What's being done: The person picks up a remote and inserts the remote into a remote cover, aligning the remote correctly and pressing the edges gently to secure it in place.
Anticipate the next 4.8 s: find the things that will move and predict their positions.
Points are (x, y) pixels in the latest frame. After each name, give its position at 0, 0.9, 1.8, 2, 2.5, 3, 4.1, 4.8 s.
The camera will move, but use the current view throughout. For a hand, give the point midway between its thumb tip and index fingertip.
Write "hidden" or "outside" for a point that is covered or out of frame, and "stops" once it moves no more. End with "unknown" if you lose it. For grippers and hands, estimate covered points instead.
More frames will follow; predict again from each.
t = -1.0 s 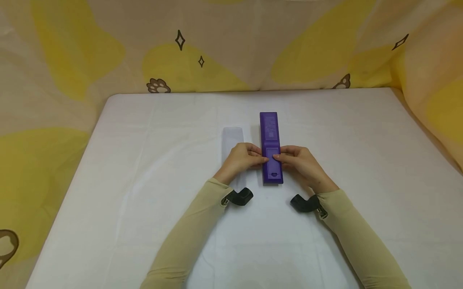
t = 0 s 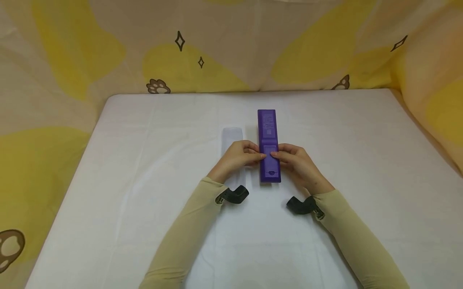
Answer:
purple remote control: (269, 145) (262, 146) (261, 148) (262, 149) (261, 149) (261, 149) (257, 154) (248, 170)
translucent white remote cover: (232, 144) (232, 144) (232, 144) (236, 163) (237, 163) (238, 163) (233, 153) (210, 127)
left hand: (260, 155) (239, 150) (218, 157) (222, 157) (226, 159) (230, 158) (224, 148) (203, 129)
right hand: (269, 152) (261, 152) (262, 155) (262, 155) (261, 155) (262, 156) (258, 161) (252, 177)

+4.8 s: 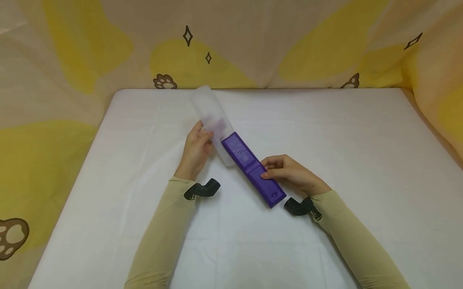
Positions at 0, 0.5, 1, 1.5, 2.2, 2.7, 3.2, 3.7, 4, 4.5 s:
purple remote control: (252, 169) (254, 172) (253, 171) (254, 165) (253, 167) (253, 162) (255, 159) (253, 157) stops
translucent white remote cover: (216, 124) (213, 121) (213, 121) (212, 119) (217, 120) (214, 117) (217, 117) (220, 113) (222, 114) (228, 117)
left hand: (209, 126) (210, 125) (213, 124) (210, 120) (213, 121) (216, 123) (222, 128) (229, 126) (231, 126) (233, 128)
right hand: (257, 175) (259, 177) (256, 177) (256, 168) (256, 168) (257, 163) (259, 160) (258, 159) (256, 158) (253, 161)

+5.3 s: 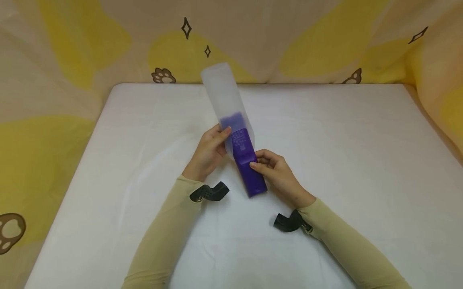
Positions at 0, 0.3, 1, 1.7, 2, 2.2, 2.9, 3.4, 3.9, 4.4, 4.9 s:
purple remote control: (245, 155) (239, 151) (237, 150) (238, 151) (239, 150) (240, 148) (242, 146) (241, 143) (230, 145) stops
translucent white remote cover: (229, 111) (220, 106) (220, 107) (226, 108) (228, 109) (230, 108) (236, 110) (232, 109) (218, 111) (218, 112) (222, 115)
left hand: (231, 125) (223, 121) (223, 121) (227, 121) (229, 121) (231, 122) (235, 126) (234, 124) (221, 115) (230, 118) (235, 122)
right hand: (247, 163) (239, 177) (241, 173) (243, 172) (244, 171) (244, 170) (245, 167) (246, 166) (242, 174) stops

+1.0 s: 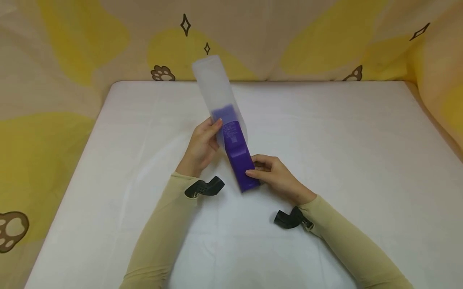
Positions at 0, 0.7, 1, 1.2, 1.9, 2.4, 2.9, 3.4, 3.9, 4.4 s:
translucent white remote cover: (220, 105) (225, 106) (228, 106) (230, 105) (235, 108) (232, 107) (217, 109) (217, 110) (222, 113) (223, 115)
left hand: (222, 119) (226, 119) (229, 119) (231, 120) (234, 124) (234, 122) (221, 113) (230, 116) (234, 120) (236, 121)

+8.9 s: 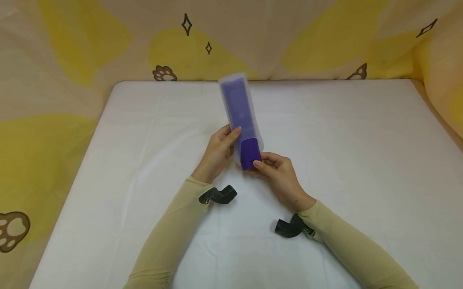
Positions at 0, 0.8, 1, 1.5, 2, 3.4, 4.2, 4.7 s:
translucent white remote cover: (242, 119) (244, 122) (245, 123) (246, 123) (240, 123) (246, 131) (244, 129) (247, 131)
left hand: (240, 128) (243, 132) (244, 133) (245, 135) (242, 131) (244, 135) (243, 133) (247, 134)
right hand: (250, 161) (253, 160) (253, 160) (253, 160) (257, 155) (262, 155) stops

